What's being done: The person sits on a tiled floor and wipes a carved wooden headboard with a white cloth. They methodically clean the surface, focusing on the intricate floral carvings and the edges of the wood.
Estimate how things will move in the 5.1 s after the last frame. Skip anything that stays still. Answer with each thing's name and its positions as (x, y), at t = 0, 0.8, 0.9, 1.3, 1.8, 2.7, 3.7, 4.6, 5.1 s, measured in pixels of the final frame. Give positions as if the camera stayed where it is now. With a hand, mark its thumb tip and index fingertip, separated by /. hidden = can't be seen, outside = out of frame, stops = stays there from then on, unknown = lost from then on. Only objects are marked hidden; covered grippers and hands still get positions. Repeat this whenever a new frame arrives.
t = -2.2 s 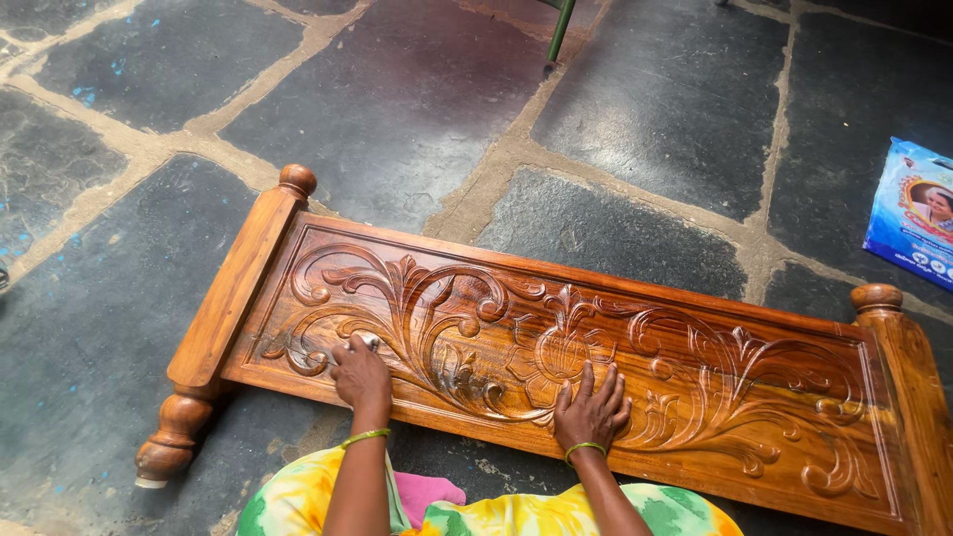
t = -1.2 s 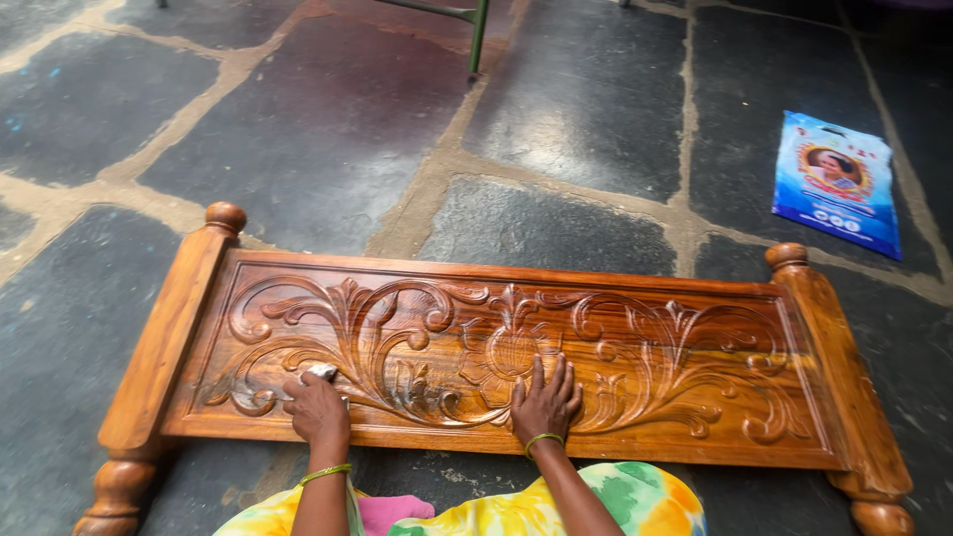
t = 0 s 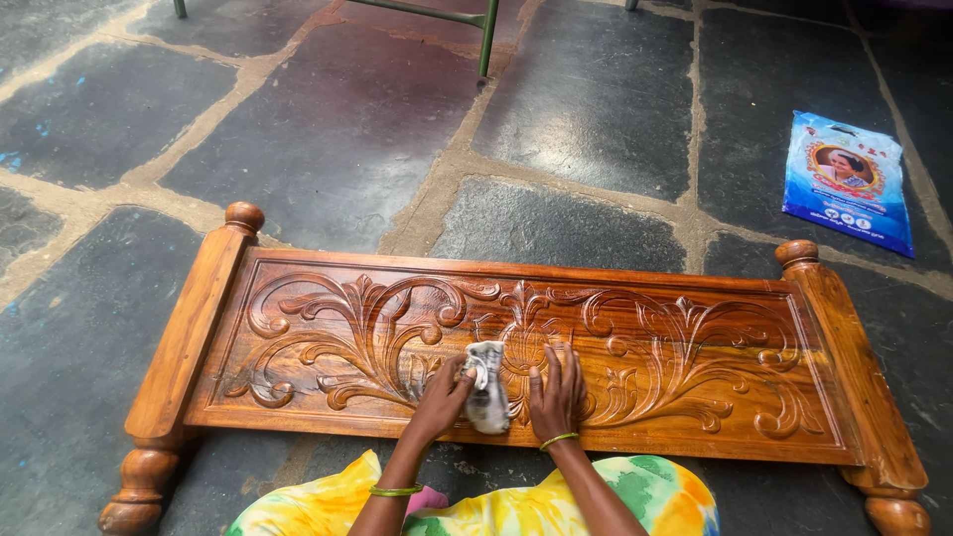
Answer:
white cloth: (485, 387) (429, 391) (423, 374) (439, 380) (421, 359) (414, 374) (530, 429) (467, 421) (457, 370)
left hand: (469, 373)/(460, 359) (383, 371)/(361, 350) (383, 371)/(362, 350) (383, 374)/(361, 353) (383, 373)/(359, 353) (387, 371)/(363, 354) (432, 367)/(424, 354) (436, 374)/(439, 362) (445, 376)/(449, 353)
right hand: (533, 371)/(548, 347) (448, 415)/(417, 397) (440, 398)/(410, 381) (456, 398)/(431, 382) (441, 374)/(416, 351) (422, 372)/(404, 368) (555, 432)/(532, 417) (481, 429)/(468, 410) (476, 375)/(463, 361)

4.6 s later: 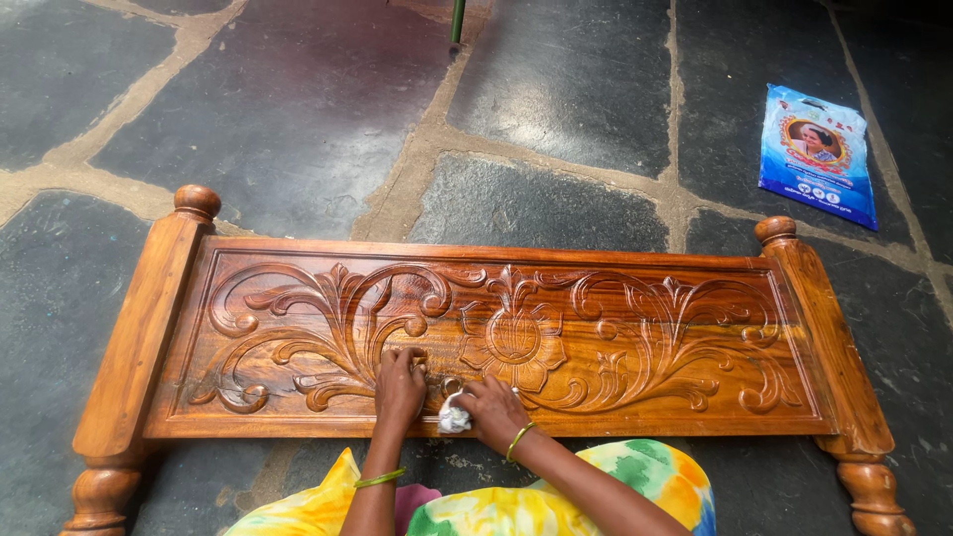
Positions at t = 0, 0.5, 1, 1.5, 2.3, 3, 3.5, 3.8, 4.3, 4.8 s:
white cloth: (454, 415) (441, 363) (476, 385) (456, 368) (465, 323) (482, 329) (503, 318) (529, 309) (498, 275) (289, 282)
left hand: (419, 367)/(421, 354) (428, 369)/(432, 345) (465, 393)/(463, 375) (441, 365)/(420, 331) (455, 325)/(456, 316) (476, 331)/(469, 317) (506, 331)/(496, 307) (531, 326)/(535, 305) (490, 282)/(498, 263) (283, 286)/(281, 273)
right hand: (470, 423)/(455, 404) (462, 367)/(448, 354) (498, 389)/(482, 381) (515, 349)/(526, 322) (530, 359)/(547, 334) (529, 359)/(547, 333) (528, 361)/(545, 337) stops

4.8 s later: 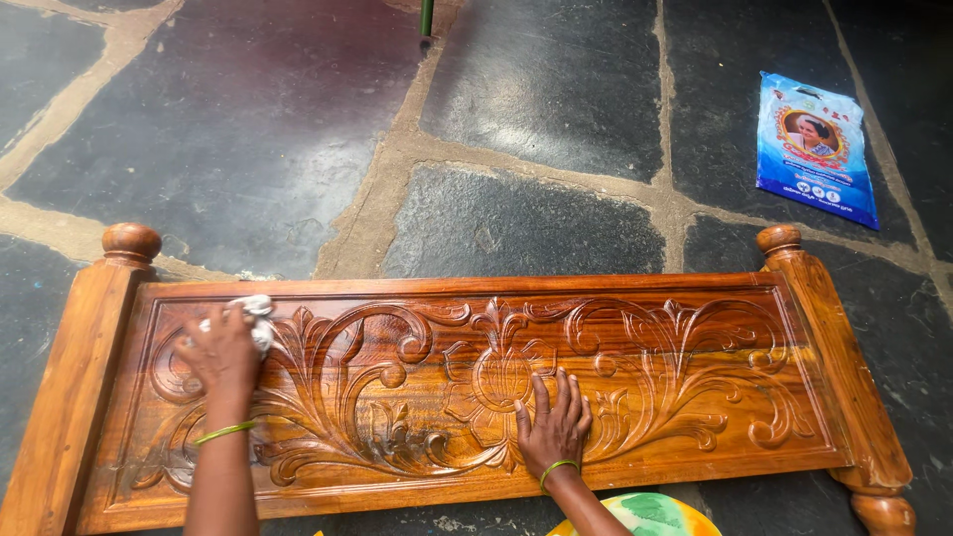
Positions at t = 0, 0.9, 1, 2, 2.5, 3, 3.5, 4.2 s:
white cloth: (250, 322) (542, 298) (561, 301) (319, 332) (429, 344) (457, 380) (545, 343) (499, 376)
left hand: (244, 326)/(240, 312) (557, 314)/(559, 287) (568, 316)/(573, 290) (317, 329)/(309, 327) (438, 351)/(429, 336) (449, 376)/(440, 361) (457, 387)/(437, 364) (451, 396)/(434, 370)
right hand: (520, 404)/(536, 374) (519, 407)/(546, 370) (519, 409)/(545, 369) (520, 399)/(537, 370) (524, 397)/(542, 366) (528, 396)/(543, 364) (531, 359)/(554, 327) (505, 398)/(495, 370)

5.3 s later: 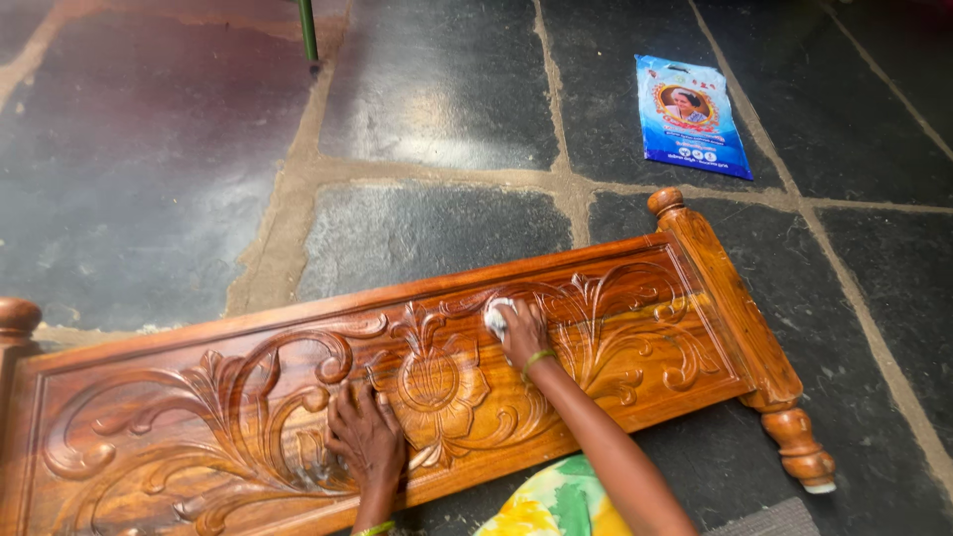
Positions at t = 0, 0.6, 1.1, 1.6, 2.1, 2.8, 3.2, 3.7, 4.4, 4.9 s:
white cloth: (500, 314) (452, 319) (455, 310) (529, 299) (558, 310) (548, 302) (558, 283) (584, 316) (596, 304) (566, 253)
right hand: (508, 329)/(496, 310) (466, 331)/(446, 314) (470, 326)/(459, 306) (529, 325)/(536, 297) (570, 328)/(565, 300) (554, 321)/(552, 294) (560, 304)/(566, 277) (591, 335)/(588, 311) (598, 326)/(606, 299) (531, 255)/(556, 241)

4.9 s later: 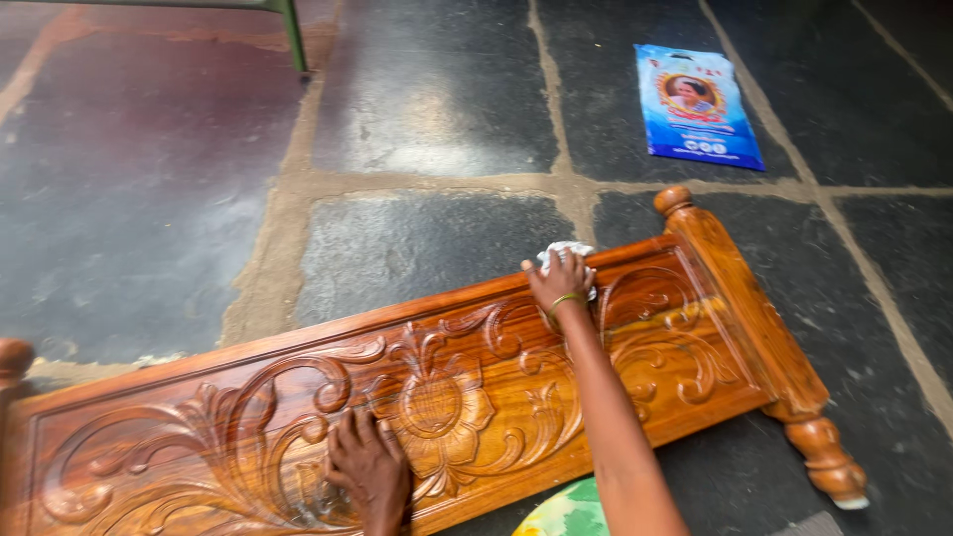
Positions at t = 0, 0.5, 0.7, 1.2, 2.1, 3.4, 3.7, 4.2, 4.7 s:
white cloth: (564, 261) (358, 317) (343, 318) (359, 401) (223, 455) (86, 492) (197, 449) (216, 393) (328, 348)
left hand: (387, 441)/(365, 416) (382, 429)/(361, 416) (379, 429)/(354, 414) (369, 427)/(347, 410) (280, 446)/(243, 429) (153, 492)/(110, 470) (251, 507)/(236, 458) (230, 413)/(201, 379) (340, 370)/(324, 337)
right hand: (528, 265)/(554, 248) (317, 350)/(335, 312) (336, 352)/(326, 328) (384, 422)/(370, 419) (402, 451)/(392, 426) (277, 477)/(268, 446) (190, 492)/(189, 451) (243, 412)/(217, 385) (362, 367)/(338, 342)

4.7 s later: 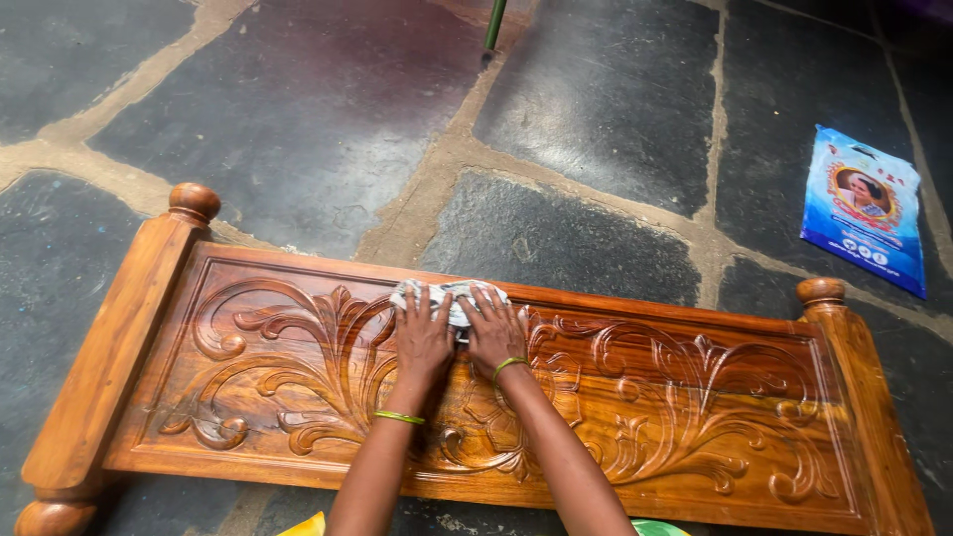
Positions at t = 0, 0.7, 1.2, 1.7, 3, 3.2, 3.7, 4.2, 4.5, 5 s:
white cloth: (450, 301) (515, 363) (407, 381) (532, 432) (461, 441) (486, 456) (468, 405) (491, 400) (482, 377) (490, 346)
left hand: (451, 325)/(449, 289) (500, 386)/(505, 352) (397, 405)/(379, 377) (546, 478)/(533, 426) (448, 463)/(445, 442) (466, 479)/(471, 451) (454, 423)/(453, 405) (479, 417)/(479, 398) (468, 394)/(470, 379) (486, 363)/(481, 345)
right hand: (475, 330)/(462, 299) (521, 394)/(522, 356) (416, 414)/(402, 379) (569, 468)/(543, 432) (483, 450)/(462, 441) (507, 468)/(486, 456) (489, 405)/(469, 394) (508, 408)/(492, 396) (499, 381)/(484, 370) (510, 356)/(493, 339)

